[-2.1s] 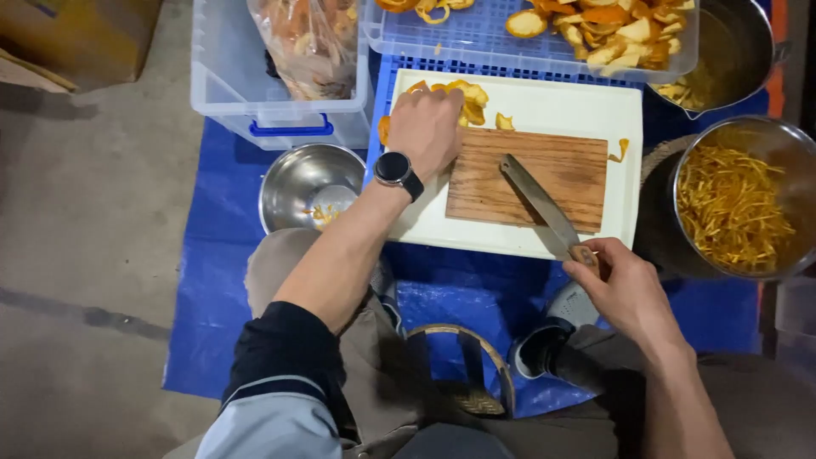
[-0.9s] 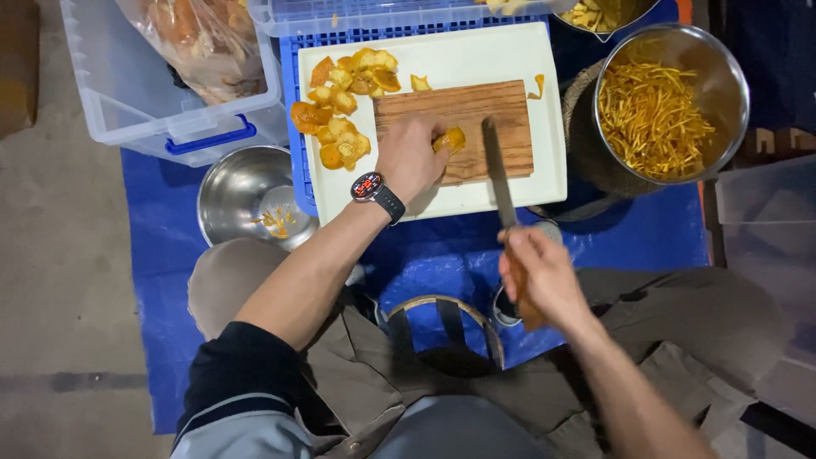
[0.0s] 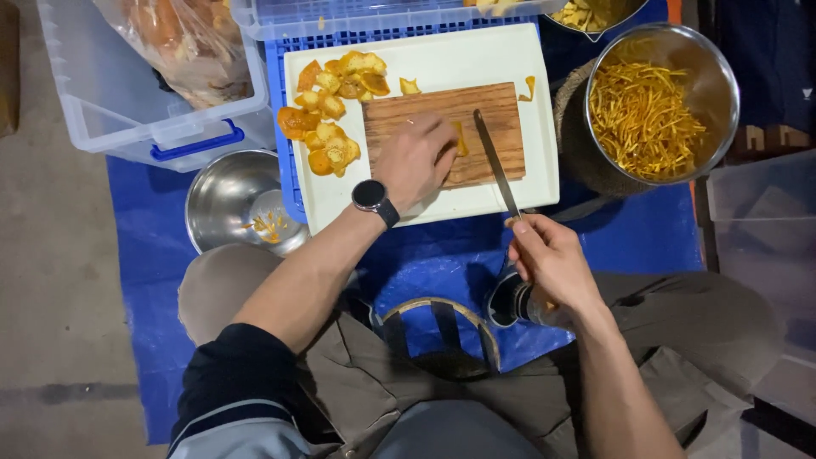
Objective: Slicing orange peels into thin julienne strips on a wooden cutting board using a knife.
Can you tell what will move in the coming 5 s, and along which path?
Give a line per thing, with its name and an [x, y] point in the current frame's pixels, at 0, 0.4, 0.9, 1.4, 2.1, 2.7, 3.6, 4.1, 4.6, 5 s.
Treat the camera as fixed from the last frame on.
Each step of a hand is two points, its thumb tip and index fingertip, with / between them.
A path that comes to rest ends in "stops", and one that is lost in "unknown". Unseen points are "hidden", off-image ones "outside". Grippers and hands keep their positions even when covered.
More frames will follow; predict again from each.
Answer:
knife with wooden handle: [513, 208] [502, 205] [490, 213] [496, 210] [498, 210] [493, 207] [496, 202] [474, 191] [484, 208] [474, 192]
left hand: [453, 152]/[453, 142] [454, 151]/[456, 147] [457, 146]/[452, 147] [455, 146]/[449, 153] [458, 147]/[439, 160] [456, 149]/[436, 156] [451, 153]/[436, 159] [449, 145]/[436, 152] stops
right hand: [521, 222]/[506, 229] [516, 222]/[501, 230] [503, 226]/[490, 234] [504, 224]/[503, 251] [502, 221]/[503, 261] [501, 219]/[491, 256] [507, 216]/[499, 255] [480, 205]/[480, 238] [494, 225]/[490, 270] [484, 210]/[477, 235]

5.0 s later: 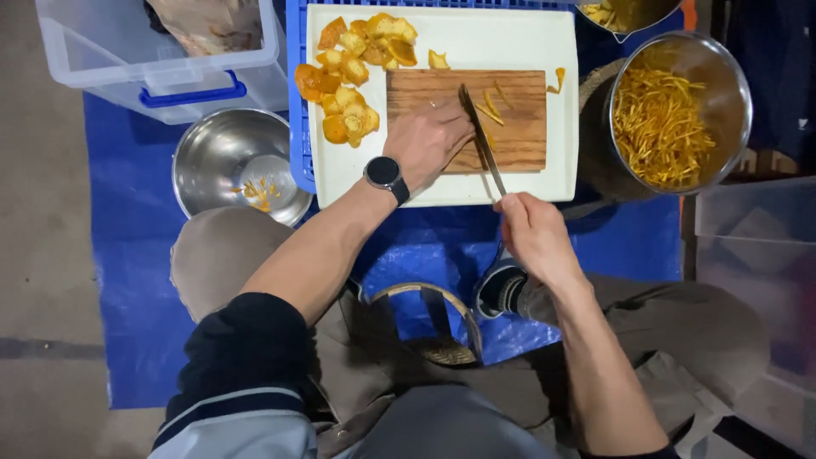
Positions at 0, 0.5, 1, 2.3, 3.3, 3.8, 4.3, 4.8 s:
knife with wooden handle: [497, 182] [508, 199] [511, 212] [510, 195] [539, 185] [536, 188] [537, 191] [535, 199]
orange peel piece: hidden hidden hidden hidden hidden hidden [373, 59] [488, 145]
left hand: [482, 130]/[462, 134] [480, 132]/[468, 132] [480, 138]/[462, 137] [327, 17]/outside [348, 37]/[353, 38] [344, 61]/[355, 58] [372, 51]/[378, 39] [480, 151]/[479, 143]
right hand: [507, 201]/[495, 226] [519, 212]/[510, 261] [517, 229]/[509, 256] [521, 206]/[505, 216] [548, 203]/[534, 212] [542, 204]/[528, 213] stops

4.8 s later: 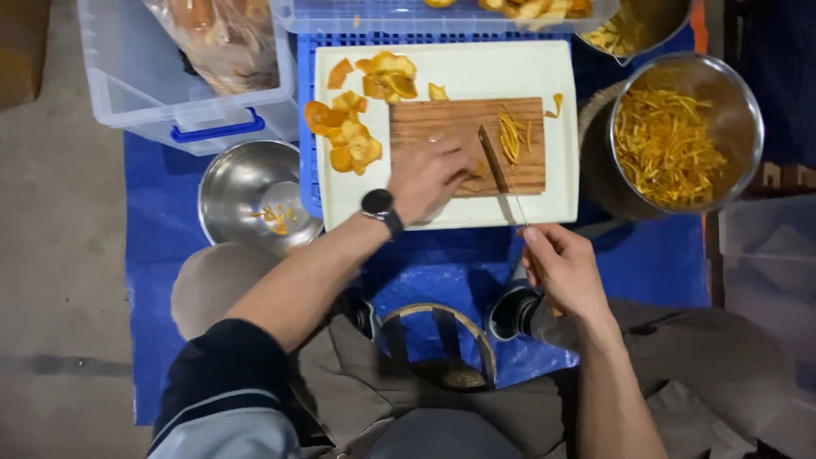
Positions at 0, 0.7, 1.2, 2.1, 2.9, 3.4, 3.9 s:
knife with wooden handle: [523, 219] [505, 233] [509, 248] [486, 215] [490, 197] [492, 189] [546, 199]
orange peel piece: [473, 167] [461, 163] [455, 166] [450, 166] [454, 179] stops
left hand: [470, 173]/[468, 165] [458, 171]/[453, 171] [454, 174]/[448, 169] [453, 174]/[448, 173] [443, 142]/[455, 130] [432, 125]/[440, 108] [454, 129]/[453, 128]
right hand: [530, 229]/[517, 237] [516, 244]/[501, 258] [513, 253]/[512, 295] [495, 227]/[489, 242] [498, 216]/[501, 219] [506, 208]/[497, 216] [556, 215]/[542, 222]

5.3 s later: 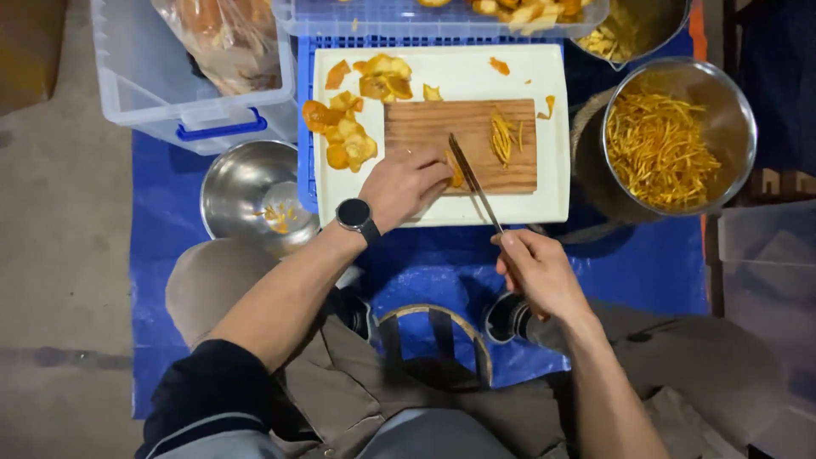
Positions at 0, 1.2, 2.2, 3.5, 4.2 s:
knife with wooden handle: [497, 227] [495, 230] [496, 224] [477, 220] [486, 235]
orange peel piece: [455, 171] [436, 173] [429, 179] stops
right hand: [507, 236]/[492, 259] [502, 241]/[500, 277] [504, 239]/[495, 269] [485, 233]/[483, 269] [495, 249]/[490, 290]

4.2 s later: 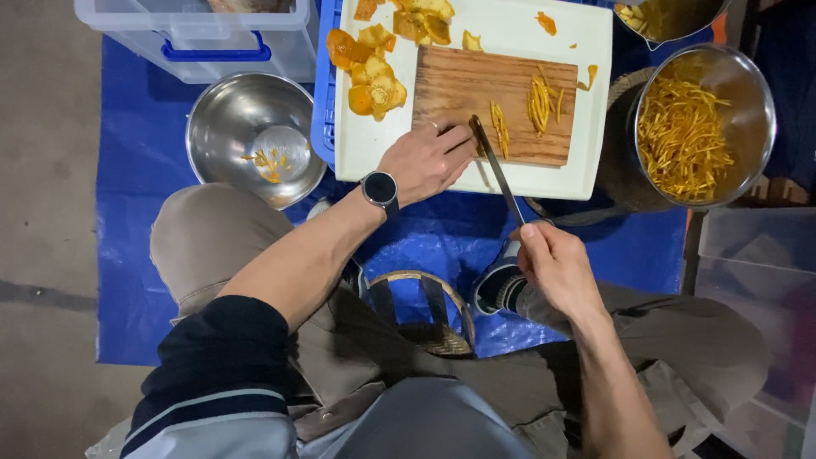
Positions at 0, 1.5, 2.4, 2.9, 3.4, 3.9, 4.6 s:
knife with wooden handle: [515, 212] [511, 211] [551, 191] [547, 199] stops
bunch of thin peel strips: [541, 102] [541, 102] [558, 105] stops
left hand: [472, 149]/[476, 140] [468, 151]/[464, 143] [517, 130]/[532, 118] [436, 31]/outside [413, 20]/[425, 4] [427, 42]/[437, 39] [393, 64]/[396, 47]
right hand: [524, 227]/[513, 268] [517, 225]/[513, 263] [553, 214]/[558, 214] [556, 216]/[546, 239] [560, 214]/[539, 229] [555, 216]/[539, 229] [553, 219]/[540, 249]

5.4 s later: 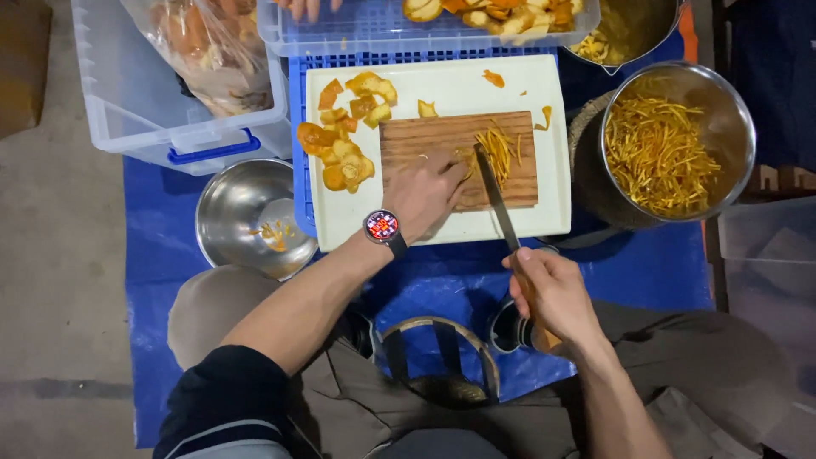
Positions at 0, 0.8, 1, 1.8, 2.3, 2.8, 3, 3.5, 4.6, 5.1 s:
knife with wooden handle: [513, 242] [505, 234] [504, 235] [506, 245] [498, 244] [488, 218] [492, 234] [497, 240] [487, 226] [492, 226]
yellowish peel piece: [465, 163] [460, 167] [459, 168] [456, 169] [454, 174] [456, 170] [454, 173] [453, 175] hidden [452, 179]
left hand: [462, 183]/[463, 166] [459, 179]/[453, 176] [458, 179]/[453, 178] [456, 176]/[457, 175] [458, 175]/[452, 178] [456, 176]/[450, 176] [452, 176]/[451, 176] [451, 174]/[448, 178] stops
right hand: [518, 246]/[506, 285] [511, 242]/[504, 285] [512, 242]/[506, 285] [515, 254]/[506, 295] [507, 261]/[499, 272] [487, 229]/[493, 246] [497, 251]/[498, 272] [506, 258]/[497, 286] [496, 244]/[490, 272] [508, 242]/[488, 270]

